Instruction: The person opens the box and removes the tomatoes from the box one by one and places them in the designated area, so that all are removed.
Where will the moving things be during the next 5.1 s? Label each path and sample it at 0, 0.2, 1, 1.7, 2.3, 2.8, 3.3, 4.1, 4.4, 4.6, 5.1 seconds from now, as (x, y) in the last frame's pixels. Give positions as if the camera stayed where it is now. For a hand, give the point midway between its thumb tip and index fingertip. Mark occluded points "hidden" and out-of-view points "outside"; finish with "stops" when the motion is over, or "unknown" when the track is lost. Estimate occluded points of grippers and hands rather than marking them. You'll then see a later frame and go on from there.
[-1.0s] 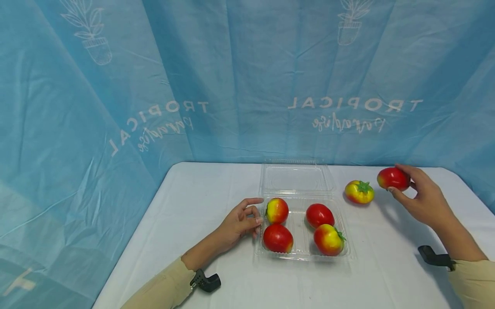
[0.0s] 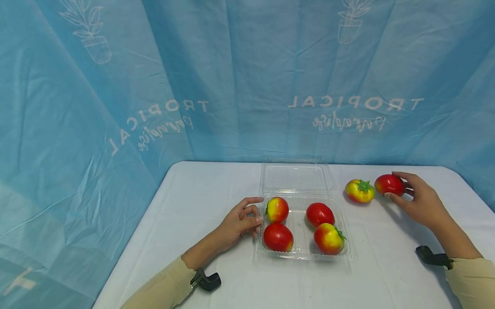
right hand: (382, 187) (381, 188) (381, 190) (383, 188) (377, 182) (365, 185) (350, 192) (334, 212) (328, 220) (324, 228) (318, 240)

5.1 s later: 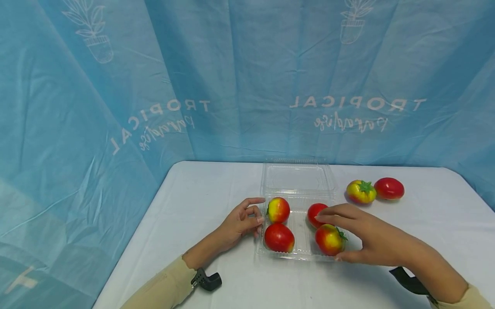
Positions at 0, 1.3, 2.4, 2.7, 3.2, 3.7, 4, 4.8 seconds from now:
red-yellow tomato with green stem: (330, 239) (331, 241) (339, 234) (344, 226) (351, 213) (358, 204) (363, 200) (375, 189)
right hand: (319, 240) (321, 245) (330, 240) (336, 233) (345, 219) (352, 210) (357, 204) (372, 193)

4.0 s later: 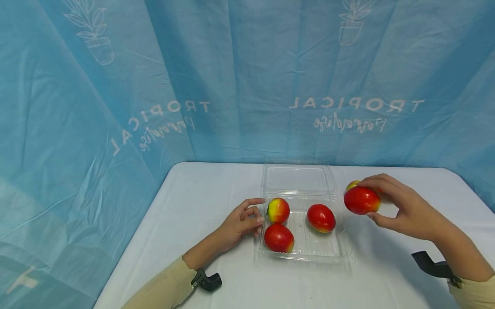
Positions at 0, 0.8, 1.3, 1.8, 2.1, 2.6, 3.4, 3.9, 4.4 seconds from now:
red-yellow tomato with green stem: (362, 200) (374, 189) (383, 183) (393, 178) (400, 175) (408, 175) (417, 176) (419, 180) (418, 185)
right hand: (356, 204) (372, 193) (380, 187) (390, 180) (397, 176) (406, 174) (417, 177) (420, 182) (419, 186)

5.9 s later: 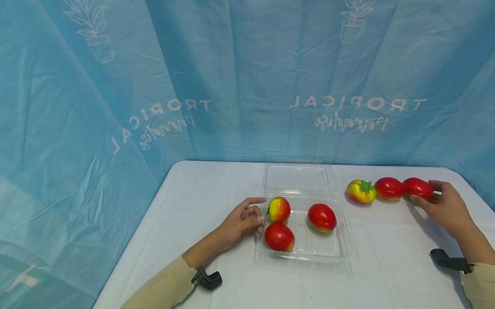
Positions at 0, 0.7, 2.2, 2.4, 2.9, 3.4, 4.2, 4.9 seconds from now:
right hand: (416, 190) (411, 181) (363, 186) (356, 189) (340, 197) (327, 207) (314, 221) (314, 226)

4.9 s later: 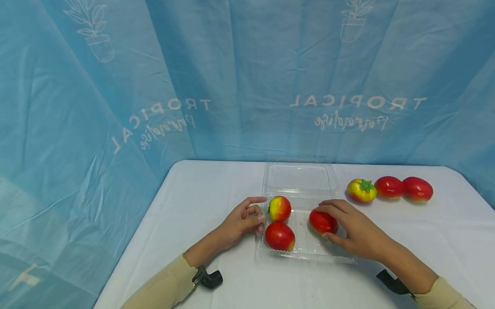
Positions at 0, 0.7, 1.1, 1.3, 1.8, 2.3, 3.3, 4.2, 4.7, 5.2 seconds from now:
red oval tomato: (323, 221) (322, 221) (323, 219) (325, 218) (333, 212) (341, 208) (355, 204) (366, 210) (371, 214) (371, 217)
right hand: (314, 226) (314, 225) (316, 224) (318, 221) (326, 217) (333, 213) (347, 211) (357, 215) (358, 220) (357, 222)

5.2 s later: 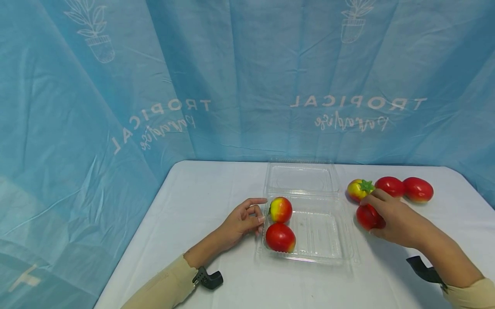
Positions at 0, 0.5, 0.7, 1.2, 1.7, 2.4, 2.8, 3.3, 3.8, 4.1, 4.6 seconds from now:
right hand: (357, 223) (356, 224) (357, 223) (358, 222) (358, 221) (343, 215) (331, 219) (316, 229) (301, 236) (293, 238) (281, 244)

